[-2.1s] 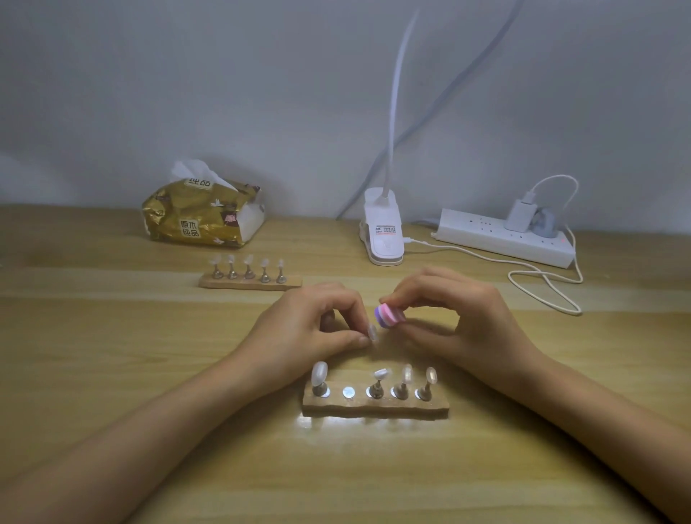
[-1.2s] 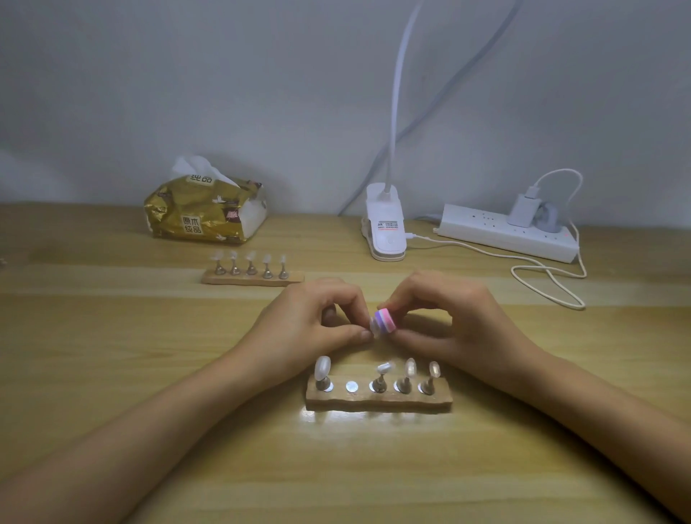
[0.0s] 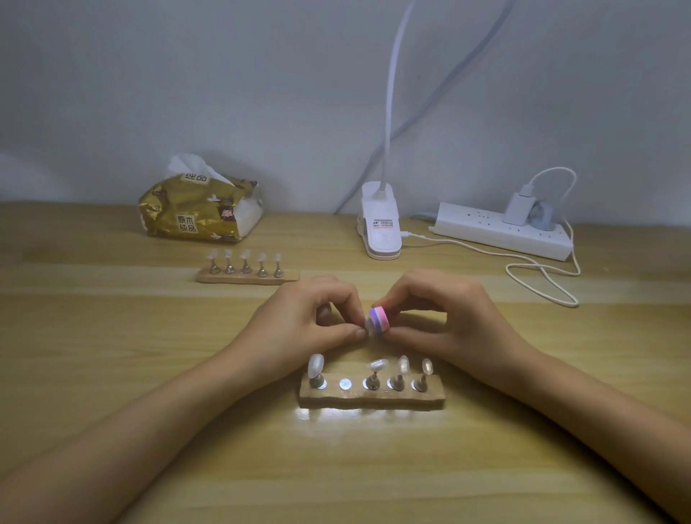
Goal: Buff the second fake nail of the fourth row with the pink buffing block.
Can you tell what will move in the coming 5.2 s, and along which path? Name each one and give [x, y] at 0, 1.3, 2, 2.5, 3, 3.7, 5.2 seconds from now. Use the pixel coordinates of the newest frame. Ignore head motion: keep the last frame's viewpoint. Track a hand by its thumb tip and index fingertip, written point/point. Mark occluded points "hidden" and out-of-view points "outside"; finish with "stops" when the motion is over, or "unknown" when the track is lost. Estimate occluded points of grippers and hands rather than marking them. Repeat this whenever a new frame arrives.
pink and purple buffing block: [379, 319] [370, 324] [370, 326] [371, 318] [379, 316] [379, 301] [363, 315]
fake nail on metal stand: [368, 327] hidden hidden hidden [368, 328] [359, 307] hidden
left hand: [364, 336]/[360, 332] [368, 333]/[361, 330] [367, 333]/[360, 330] [369, 334]/[359, 329] [366, 337]/[360, 332] [370, 318]/[358, 310] [374, 331]/[364, 323]
right hand: [383, 326]/[386, 310] [383, 324]/[381, 315] [379, 322]/[376, 314] [382, 321]/[377, 313] [386, 317]/[388, 313] [380, 314]/[379, 297] [374, 316]/[368, 304]

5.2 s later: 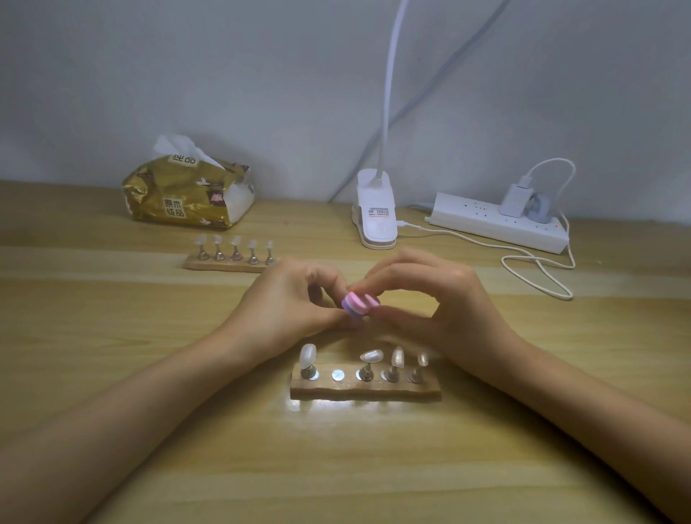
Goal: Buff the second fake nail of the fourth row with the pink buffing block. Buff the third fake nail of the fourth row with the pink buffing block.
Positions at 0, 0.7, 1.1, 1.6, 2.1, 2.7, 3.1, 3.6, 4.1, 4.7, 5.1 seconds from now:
pink and purple buffing block: [357, 305] [359, 301] [373, 288] [365, 298] [359, 305] [368, 305] [366, 308] [367, 303] [367, 304] [367, 302] [370, 294]
fake nail on metal stand: hidden hidden [358, 313] [358, 313] [357, 312] [357, 310] [355, 309] [357, 311] [358, 313] [341, 361] [338, 360]
left hand: [368, 322]/[359, 313] [368, 324]/[354, 314] [368, 324]/[357, 314] [372, 323]/[356, 315] [375, 316]/[353, 314] [368, 319]/[354, 314] [373, 320]/[353, 314] [375, 320]/[356, 315] [366, 327]/[353, 320] [349, 371]/[340, 368] [380, 374]/[369, 359]
right hand: [369, 306]/[363, 293] [366, 305]/[368, 292] [372, 303]/[375, 285] [368, 310]/[372, 296] [365, 310]/[370, 296] [371, 309]/[377, 299] [370, 313]/[375, 301] [372, 311]/[375, 299] [370, 312]/[368, 302] [374, 317]/[368, 300] [376, 307]/[371, 291]

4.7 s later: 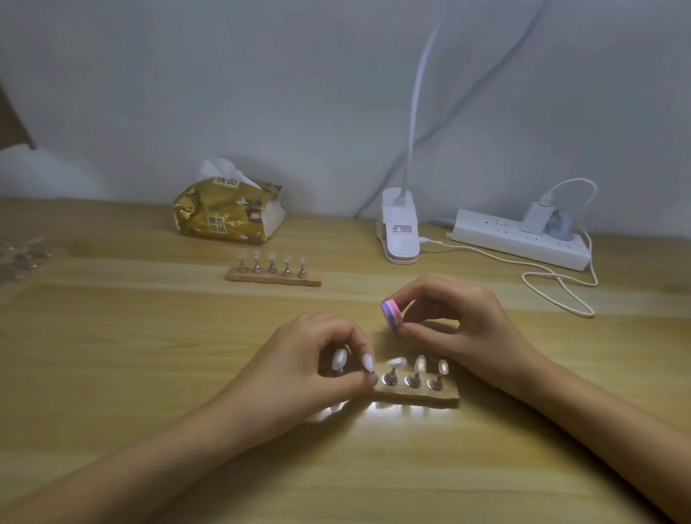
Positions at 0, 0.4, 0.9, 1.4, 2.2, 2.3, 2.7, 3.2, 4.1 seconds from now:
pink and purple buffing block: [392, 314] [395, 307] [404, 297] [396, 304] [387, 308] [397, 303] [394, 310] [397, 308] [394, 316]
fake nail on metal stand: [394, 370] [395, 368] [380, 300] [384, 320] stops
left hand: [376, 378]/[368, 375] [404, 381]/[395, 367] [390, 310]/[384, 306] [391, 329]/[384, 318] stops
right hand: [398, 329]/[393, 313] [400, 320]/[396, 305] [404, 311]/[404, 291] [395, 316]/[394, 301] [395, 313]/[391, 303] [399, 307]/[395, 299] [397, 313]/[397, 303] [396, 314]/[400, 305] [398, 321]/[400, 311]

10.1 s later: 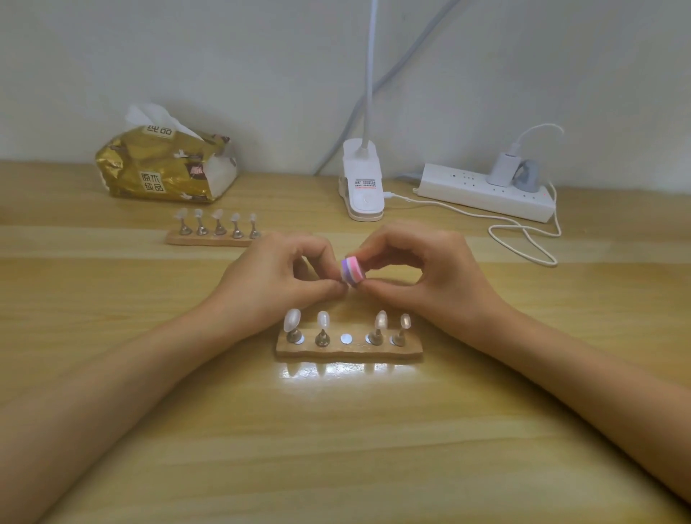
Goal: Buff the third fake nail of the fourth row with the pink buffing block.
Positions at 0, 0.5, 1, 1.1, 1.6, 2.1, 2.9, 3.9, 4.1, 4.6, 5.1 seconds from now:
pink and purple buffing block: [352, 271] [347, 267] [350, 267] [354, 268] [355, 270] [373, 244] [342, 275] [361, 262] [360, 259] [354, 259] [351, 263]
fake nail on metal stand: hidden hidden [347, 281] [348, 281] [347, 279] [343, 281] hidden [331, 287] [343, 276] [348, 280] [347, 280]
left hand: [352, 290]/[340, 282] [354, 292]/[336, 285] [352, 290]/[340, 283] [352, 291]/[342, 281] [351, 291]/[340, 283] [353, 290]/[342, 277] [351, 295]/[335, 285] [333, 296]/[336, 289] [344, 284]/[345, 280] [347, 292]/[341, 286] [342, 292]/[337, 288]
right hand: [358, 275]/[363, 267] [353, 273]/[357, 264] [356, 272]/[358, 262] [357, 271]/[361, 262] [365, 278]/[359, 262] [376, 261]/[370, 240] [347, 276]/[345, 264] [367, 277]/[359, 255] [367, 275]/[358, 248] [355, 268]/[356, 255] [359, 273]/[354, 259]

